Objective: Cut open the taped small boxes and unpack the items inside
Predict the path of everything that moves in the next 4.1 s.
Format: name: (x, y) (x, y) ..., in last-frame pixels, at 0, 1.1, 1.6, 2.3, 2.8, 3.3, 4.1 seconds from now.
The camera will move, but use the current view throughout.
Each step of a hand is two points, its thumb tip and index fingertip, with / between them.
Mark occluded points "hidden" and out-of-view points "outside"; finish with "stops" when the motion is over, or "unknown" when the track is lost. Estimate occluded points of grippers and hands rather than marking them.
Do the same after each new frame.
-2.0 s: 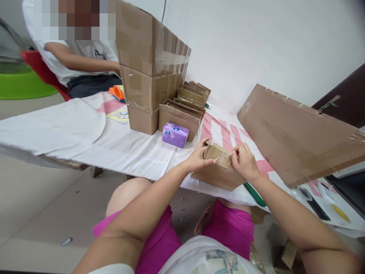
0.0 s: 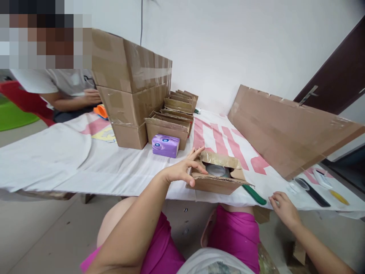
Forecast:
green utility knife: (254, 195) (254, 195) (254, 195) (253, 189) (243, 154) (219, 147) (219, 152)
left hand: (196, 188)/(206, 175) (203, 177)/(207, 167) (203, 170)/(205, 164) stops
right hand: (270, 196)/(271, 199) (213, 163)/(212, 159) (217, 165)/(219, 163) (248, 189)/(244, 181) (243, 155)/(241, 156) (214, 154)/(222, 149) (214, 159)/(221, 154)

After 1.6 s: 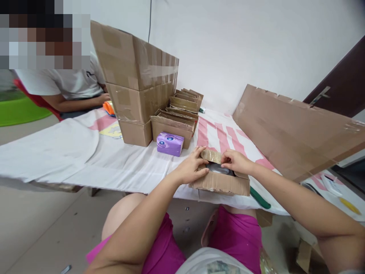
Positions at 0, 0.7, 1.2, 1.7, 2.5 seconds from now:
green utility knife: (259, 198) (257, 192) (249, 156) (225, 147) (225, 153)
right hand: (222, 166)/(223, 164) (252, 191)/(249, 183) (248, 156)/(246, 158) (218, 154)/(226, 150) (218, 160)/(225, 155)

